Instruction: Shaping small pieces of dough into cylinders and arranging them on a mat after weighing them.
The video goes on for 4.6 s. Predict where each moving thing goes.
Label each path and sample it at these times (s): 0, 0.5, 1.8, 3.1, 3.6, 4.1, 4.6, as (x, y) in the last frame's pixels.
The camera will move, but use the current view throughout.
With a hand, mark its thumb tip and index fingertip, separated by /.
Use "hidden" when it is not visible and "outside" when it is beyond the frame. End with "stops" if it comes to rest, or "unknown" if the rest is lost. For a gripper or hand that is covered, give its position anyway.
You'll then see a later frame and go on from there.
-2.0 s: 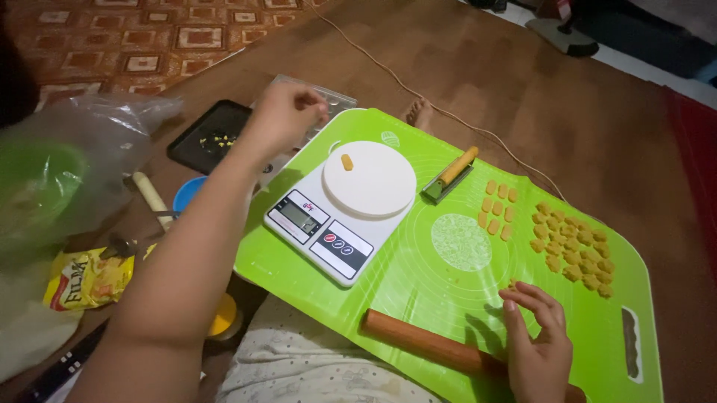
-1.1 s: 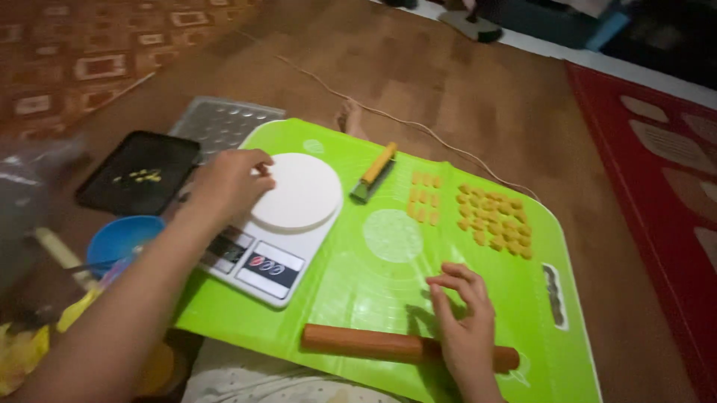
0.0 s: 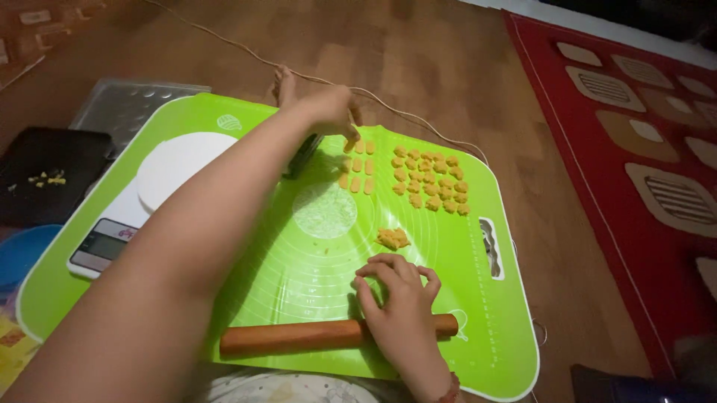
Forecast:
small oblong dough piece: (364, 170) (384, 146) (379, 143) stops
left hand: (355, 145)/(358, 128) (389, 153)/(389, 141) (214, 121)/(215, 117) (145, 162)/(148, 144) (143, 159)/(145, 139) stops
right hand: (357, 284)/(356, 278) (354, 282)/(354, 279) (477, 227)/(485, 241) (388, 138)/(396, 146) (383, 142)/(383, 145) (379, 143)/(380, 143) (388, 136)/(391, 137)

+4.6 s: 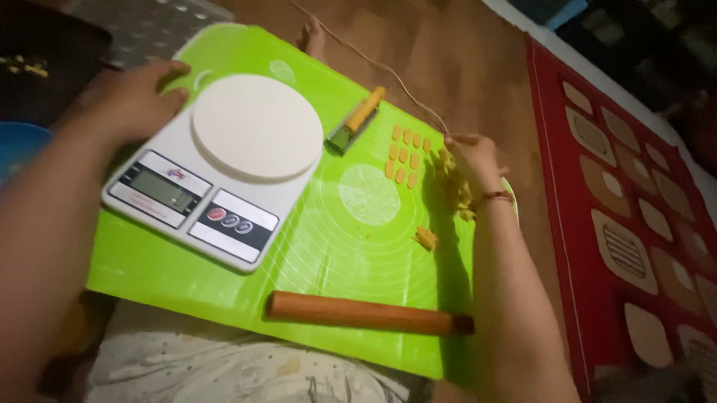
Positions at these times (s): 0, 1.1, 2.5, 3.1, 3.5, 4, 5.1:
lump of yellow dough: (426, 237) (435, 266) (401, 254) (396, 255) (393, 256) (407, 254) hidden
left hand: (184, 91)/(187, 69) (169, 73)/(165, 70) (167, 72)/(166, 71) (170, 66)/(167, 62) (139, 31)/(144, 28) (378, 206)/(387, 194) (388, 262)/(387, 247)
right hand: (443, 141)/(443, 143) (443, 273)/(426, 280) (415, 235)/(412, 239) (371, 224)/(406, 256) (404, 250)/(398, 234) (399, 260)/(398, 241) (471, 270)/(464, 257)

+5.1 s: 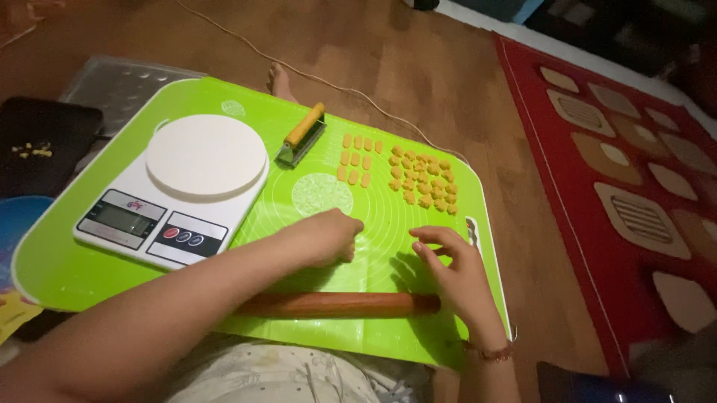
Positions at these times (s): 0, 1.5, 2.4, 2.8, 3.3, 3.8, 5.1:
lump of yellow dough: hidden (337, 249) hidden hidden (380, 216) hidden (339, 246)
left hand: (348, 256)/(348, 244) (327, 237)/(332, 234) (345, 262)/(347, 263) (391, 240)/(395, 235) (379, 220)/(384, 215) (413, 268)/(425, 250) (280, 333)/(288, 299)
right hand: (415, 246)/(409, 236) (487, 194)/(485, 194) (419, 203)/(412, 199) (466, 201)/(468, 195) (454, 200)/(455, 194) (469, 198)/(470, 194) (393, 241)/(409, 257)

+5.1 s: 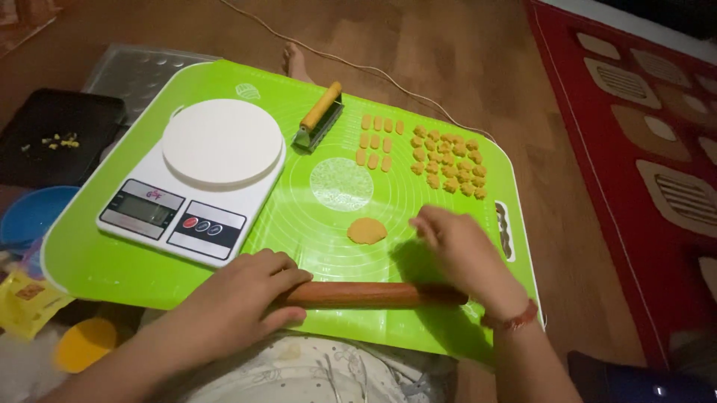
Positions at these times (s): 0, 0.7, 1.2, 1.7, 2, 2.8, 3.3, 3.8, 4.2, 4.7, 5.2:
lump of yellow dough: (366, 231) (366, 231) (366, 231) (366, 231) (366, 231) (366, 231) (366, 231) (360, 228) (367, 256) (362, 263) (357, 243)
wooden rolling pin: (361, 294) (358, 293) (360, 283) (377, 255) (365, 253) (361, 222) (363, 209) (362, 232) (361, 256) stops
left hand: (303, 317)/(310, 283) (315, 312)/(319, 289) (319, 296)/(321, 279) (318, 261)/(319, 242) (319, 255)/(320, 231) (349, 187)/(321, 187) (349, 165)/(324, 168) (335, 207)/(330, 191) (311, 259)/(326, 234) (320, 258)/(317, 266) (317, 257)/(320, 257)
right hand: (418, 224)/(435, 240) (603, 224)/(582, 202) (512, 143)/(502, 132) (497, 224)/(499, 222) (411, 242)/(424, 213) (391, 205)/(396, 193) (404, 179)/(415, 185) (396, 212)/(398, 201) (392, 260)/(392, 224) (355, 282)/(351, 237) (361, 243)/(351, 232)

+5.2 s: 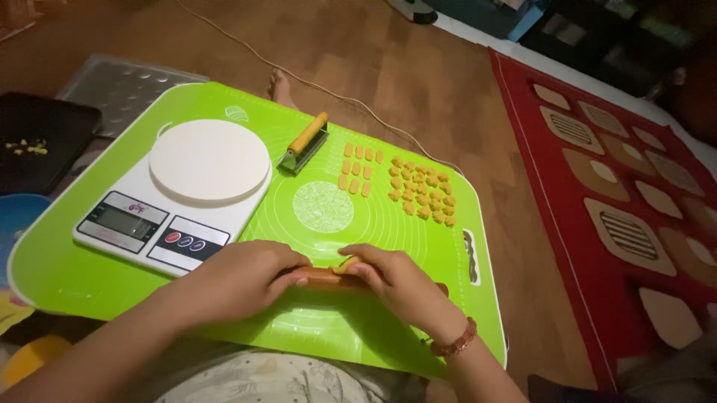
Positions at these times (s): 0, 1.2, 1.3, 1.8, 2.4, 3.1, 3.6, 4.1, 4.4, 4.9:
lump of yellow dough: (345, 266) (355, 267) (356, 280) hidden hidden (338, 260) stops
wooden rolling pin: (345, 281) (344, 292) (345, 293) (341, 300) (315, 307) (298, 315) (268, 332) (262, 329) (197, 238) (228, 209)
left hand: (305, 279)/(307, 279) (316, 289)/(315, 270) (313, 281)/(320, 263) (308, 287)/(317, 263) (261, 303)/(270, 276) (232, 312)/(245, 283) (193, 335)/(209, 296) (181, 330)/(198, 285) (111, 263)/(105, 215) (146, 246)/(130, 203)
right hand: (349, 267)/(338, 256) (335, 275)/(325, 264) (339, 258)/(328, 267) (337, 280)/(316, 279) (366, 204)/(375, 248) (353, 207)/(337, 205) (289, 245)/(288, 207) (288, 246)/(295, 200) (347, 219)/(347, 183) (290, 237)/(290, 200)

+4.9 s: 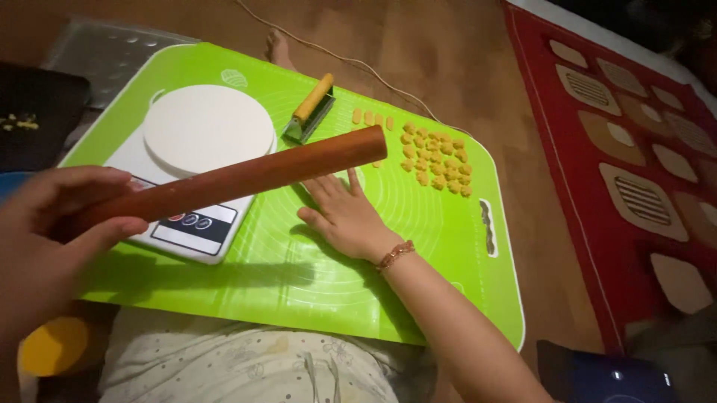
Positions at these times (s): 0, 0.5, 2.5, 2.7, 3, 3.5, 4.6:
wooden rolling pin: (230, 181) (205, 169) (209, 142) (250, 192) (334, 269) (334, 259) (337, 242)
left hand: (145, 223)/(122, 177) (116, 220)/(86, 177) (130, 215)/(107, 183) (184, 246)/(178, 213) (278, 287)/(282, 260) (289, 248)/(290, 225) (290, 222)/(296, 201)
right hand: (298, 210)/(295, 170) (326, 178)/(322, 148) (372, 210)/(348, 151) (484, 171)/(464, 157) (418, 272)/(408, 239) (399, 262)/(397, 222) (391, 230)/(387, 199)

